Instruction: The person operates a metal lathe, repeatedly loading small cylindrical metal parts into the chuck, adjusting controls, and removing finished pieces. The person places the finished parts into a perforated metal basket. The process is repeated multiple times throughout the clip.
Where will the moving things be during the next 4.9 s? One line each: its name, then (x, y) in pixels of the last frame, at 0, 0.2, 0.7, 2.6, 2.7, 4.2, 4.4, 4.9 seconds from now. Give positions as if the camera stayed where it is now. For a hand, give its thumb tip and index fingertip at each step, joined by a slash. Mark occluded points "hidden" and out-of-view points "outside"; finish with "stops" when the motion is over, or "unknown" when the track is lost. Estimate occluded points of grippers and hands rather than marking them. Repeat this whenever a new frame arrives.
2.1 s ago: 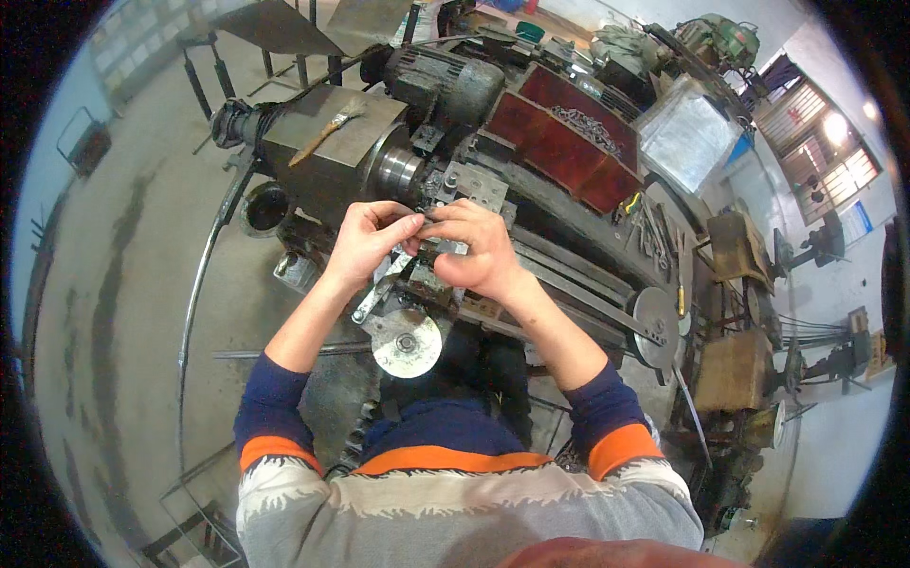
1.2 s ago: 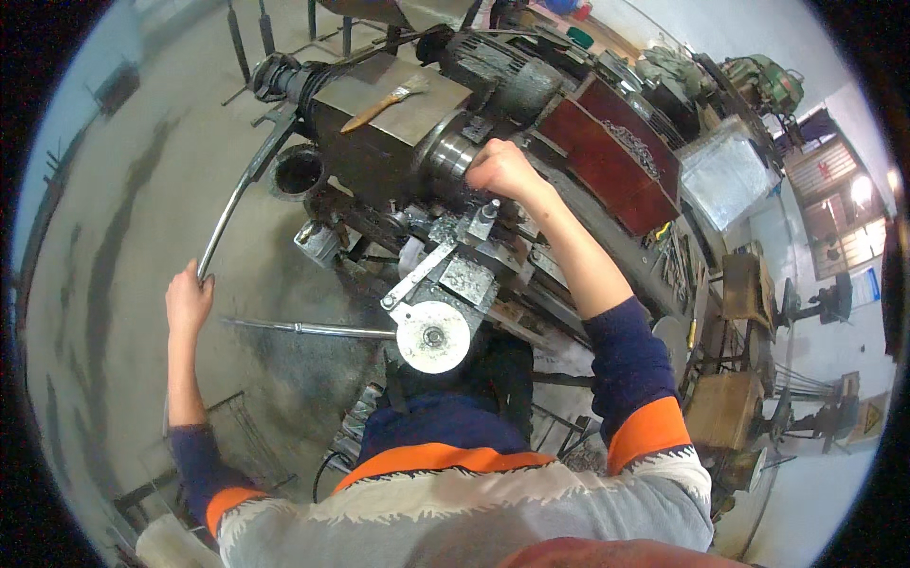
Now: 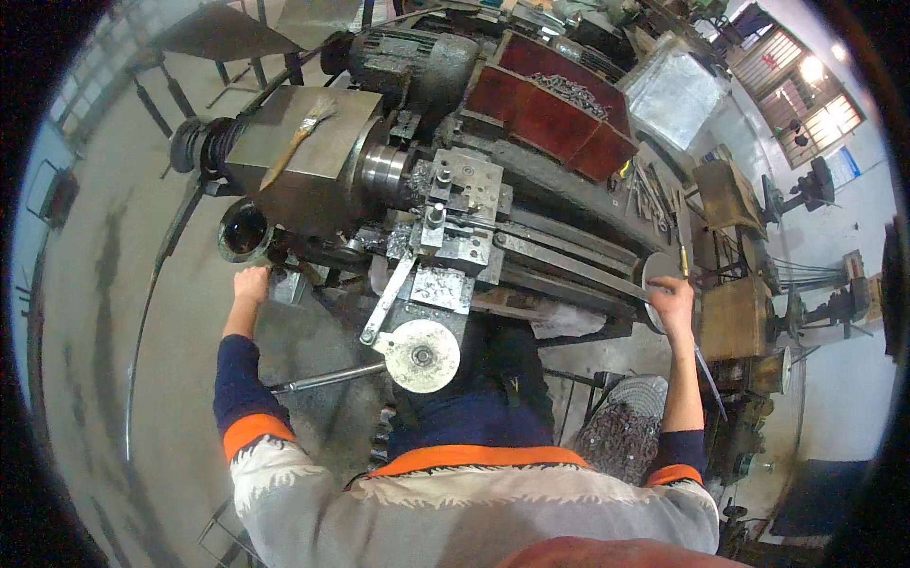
long curved metal clamping lever: (152, 278) (152, 278) (152, 278) (152, 278) (152, 278) (152, 278) (152, 278) (169, 306)
steel lever with pale round disc: (355, 372) (355, 372) (349, 374) (351, 322) stops
steel lever with large grey disc: (697, 352) (696, 342) (683, 342) (671, 347) (671, 346) (699, 337) stops
metal lathe carriage with tool holder: (464, 206) (463, 205) (451, 208) (468, 187) stops
small switch lever with black knob: (264, 273) (259, 279) (267, 280) hidden hidden (272, 288) (264, 291) hidden
left hand: (261, 278)/(261, 275) (256, 291)/(250, 278) (224, 365)/(225, 366) (254, 246)/(243, 241) (253, 248)/(242, 243) (281, 285)/(273, 280) (268, 289)/(261, 286) (172, 325)/(153, 328)
right hand: (657, 294)/(656, 279) (682, 324)/(687, 310) (685, 368)/(691, 370) (670, 389)/(674, 396) (670, 388)/(675, 394) (676, 339)/(682, 327) (646, 261)/(649, 238) (408, 198)/(409, 182)

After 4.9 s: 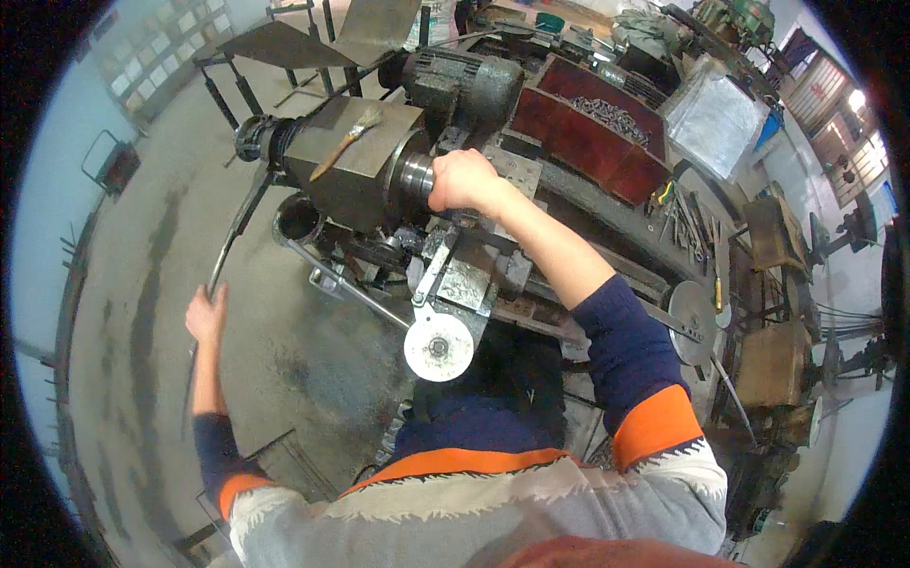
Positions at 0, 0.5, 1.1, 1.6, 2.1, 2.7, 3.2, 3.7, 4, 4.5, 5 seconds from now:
small cylindrical metal part: hidden (456, 188) (548, 271) (544, 270) (595, 212) hidden hidden hidden hidden hidden hidden
small cylindrical metal part: hidden hidden hidden hidden hidden hidden hidden hidden hidden (660, 370) (566, 285)
long curved metal clamping lever: (218, 270) (243, 266) stops
left hand: (218, 290)/(199, 290) (248, 308)/(233, 296) (539, 278)/(549, 259) (539, 279)/(547, 265) (459, 273)/(462, 264) (365, 257)/(360, 248) (354, 250)/(354, 238) (355, 253)/(357, 243) (354, 252)/(352, 241) (418, 248)/(418, 232) (563, 289)/(546, 289)
right hand: (445, 202)/(448, 188) (467, 217)/(462, 192) (563, 331)/(545, 287) (561, 327)/(544, 289) (602, 240)/(593, 221) (674, 334)/(677, 315) (634, 452)/(636, 442) (631, 445)/(636, 446) (627, 449)/(632, 442) (642, 406)/(655, 377) (564, 345)/(560, 303)

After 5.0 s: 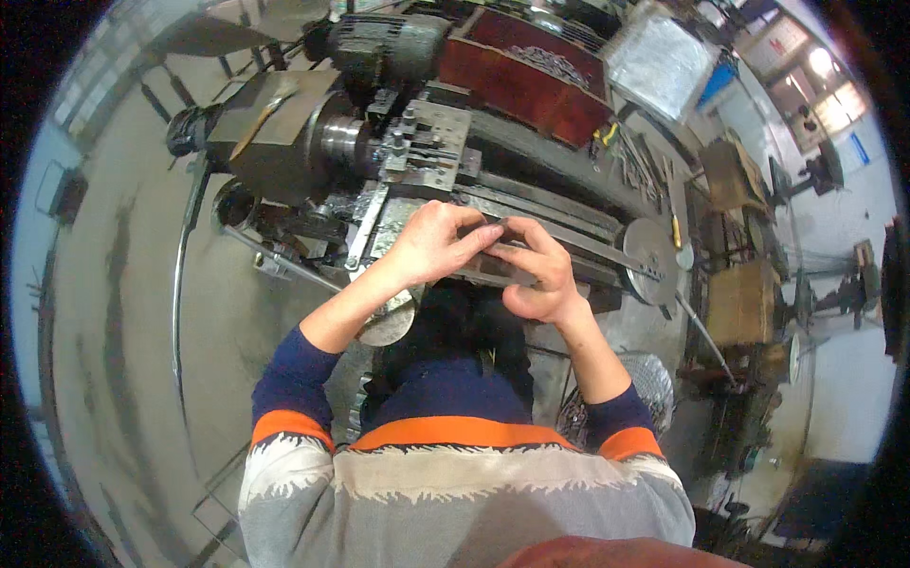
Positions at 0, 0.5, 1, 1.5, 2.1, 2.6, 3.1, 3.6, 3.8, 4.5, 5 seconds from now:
small cylindrical metal part: (499, 226) (404, 188) (374, 146) (374, 143) (376, 144) (380, 148) hidden hidden hidden hidden hidden
long curved metal clamping lever: (178, 273) (178, 273) (178, 273) (178, 266) (146, 273) (149, 259) stops
steel lever with large grey disc: (685, 305) (685, 305) (685, 305) (685, 305) (685, 305) (685, 305) (685, 305) (693, 313) (687, 309) (668, 335) (664, 330)
left hand: (495, 230)/(478, 233) (398, 193)/(391, 202) (150, 322)/(142, 304) (187, 332)/(179, 329) (136, 315)/(134, 310) (134, 303)/(133, 299) (265, 267)/(255, 263) (241, 261)/(233, 255) (234, 228)/(233, 232) (247, 221)/(239, 223) (244, 221)/(242, 226)
right hand: (505, 290)/(494, 246) (435, 219)/(411, 203) (388, 160)/(383, 150) (389, 158)/(376, 149) (392, 151)/(381, 141) (397, 158)/(388, 149) (577, 223)/(571, 198) (690, 310)/(698, 298) (695, 333)/(701, 327) (665, 389)/(671, 388) (659, 387)/(667, 387)

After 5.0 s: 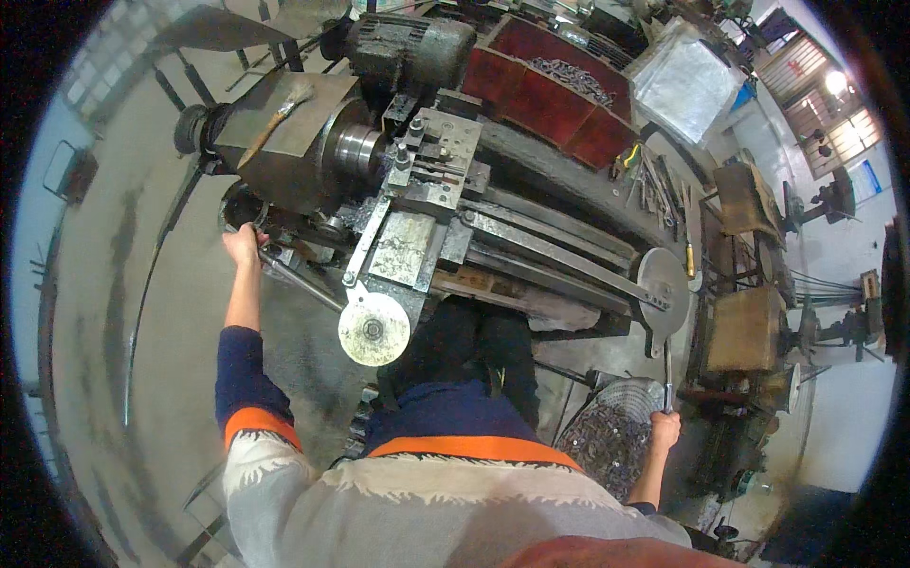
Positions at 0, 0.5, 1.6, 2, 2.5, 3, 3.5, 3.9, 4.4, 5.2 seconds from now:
small cylindrical metal part: hidden hidden hidden hidden hidden hidden hidden hidden (365, 149) (362, 198)
long curved metal clamping lever: (151, 264) (151, 264) (151, 264) (151, 264) (151, 264) (151, 264) (148, 269) (179, 274) (162, 277) (162, 277)
steel lever with pale round disc: (311, 287) (305, 295) (304, 333) (300, 346) (310, 343) stops
steel lever with large grey disc: (668, 362) (687, 354) (671, 358) (688, 339) (686, 354) stops
metal lathe carriage with tool holder: (432, 163) (433, 164) (425, 179) (427, 178) (413, 194) stops
left hand: (250, 221)/(247, 226) (224, 255)/(226, 263) (209, 330)/(209, 332) (200, 353)/(197, 357) (274, 256)/(263, 252) (273, 261)/(264, 256) (134, 288)/(134, 294) (176, 314)/(174, 336) (195, 267)/(195, 266) (345, 201)/(344, 204)
right hand: (658, 417)/(666, 417) (689, 383)/(696, 387) (669, 407)/(674, 415) (701, 375)/(709, 379) (653, 391)/(665, 383) (675, 310)/(679, 293) (395, 153)/(390, 144) (378, 156)/(388, 147) (389, 165)/(372, 151) (395, 213)/(378, 199)

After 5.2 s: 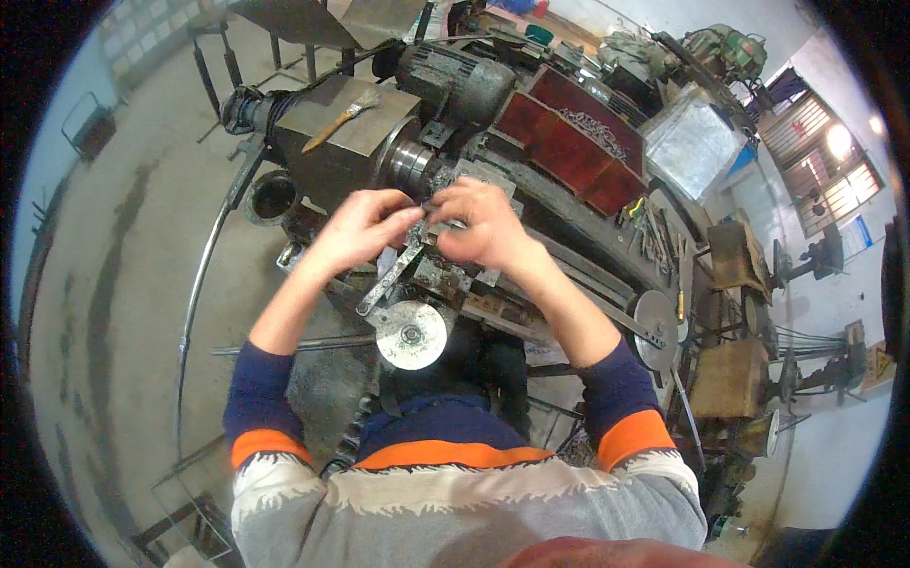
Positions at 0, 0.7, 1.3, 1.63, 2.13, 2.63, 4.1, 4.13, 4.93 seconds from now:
long curved metal clamping lever: (209, 247) (210, 245) (171, 227) (164, 223) (183, 215) stops
steel lever with pale round disc: (340, 342) (340, 342) (340, 342) (340, 342) (340, 342) (340, 342) (336, 330) (336, 329) (355, 288)
steel lever with large grey disc: (680, 386) (680, 386) (680, 386) (680, 386) (680, 386) (680, 386) (659, 385) (659, 384) (665, 380)
left hand: (415, 211)/(407, 214) (200, 310)/(193, 297) (148, 267)/(149, 264) (137, 259)/(138, 257) (290, 257)/(279, 249) (259, 274)/(255, 259) (216, 288)/(217, 285) (215, 289)/(217, 286) (278, 213)/(269, 208)
right hand: (453, 231)/(439, 215) (438, 183)/(438, 179) (447, 181)/(449, 176) (444, 181)/(449, 177) (552, 221)/(550, 200) (672, 366)/(677, 352) (646, 434)/(653, 435) (647, 434)/(653, 434) (657, 428)/(660, 434)

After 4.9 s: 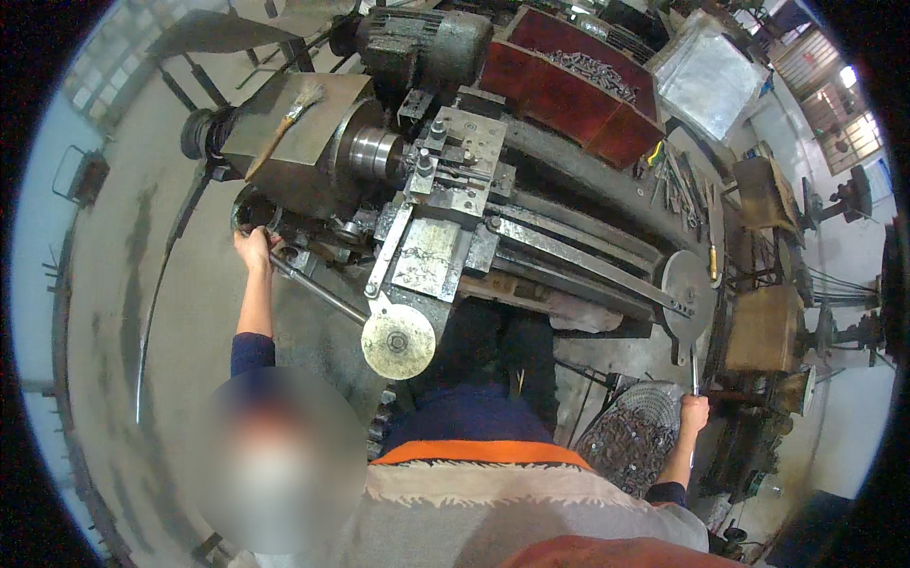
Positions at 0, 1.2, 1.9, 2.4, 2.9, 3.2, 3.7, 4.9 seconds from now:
small cylindrical metal part: hidden hidden hidden hidden hidden (396, 157) (505, 275) hidden
long curved metal clamping lever: (161, 267) (161, 267) (161, 267) (153, 284) (188, 275) (188, 283) stops
steel lever with large grey disc: (694, 361) (715, 360) stops
small switch lever with black knob: hidden (257, 257) (285, 264) hidden hidden hidden hidden hidden
left hand: (261, 224)/(252, 221) (264, 254)/(254, 251) (288, 266)/(282, 263) (157, 302)/(146, 303) (201, 309)/(190, 318) (209, 317)/(191, 308) (489, 277)/(503, 253) (440, 254)/(447, 247)
right hand: (691, 397)/(695, 402) (682, 386)/(699, 372) (691, 315)/(695, 298) (396, 176)/(399, 162) (405, 170)/(412, 157) (411, 181)/(409, 155) (521, 343)/(504, 293) (629, 141)/(622, 114)

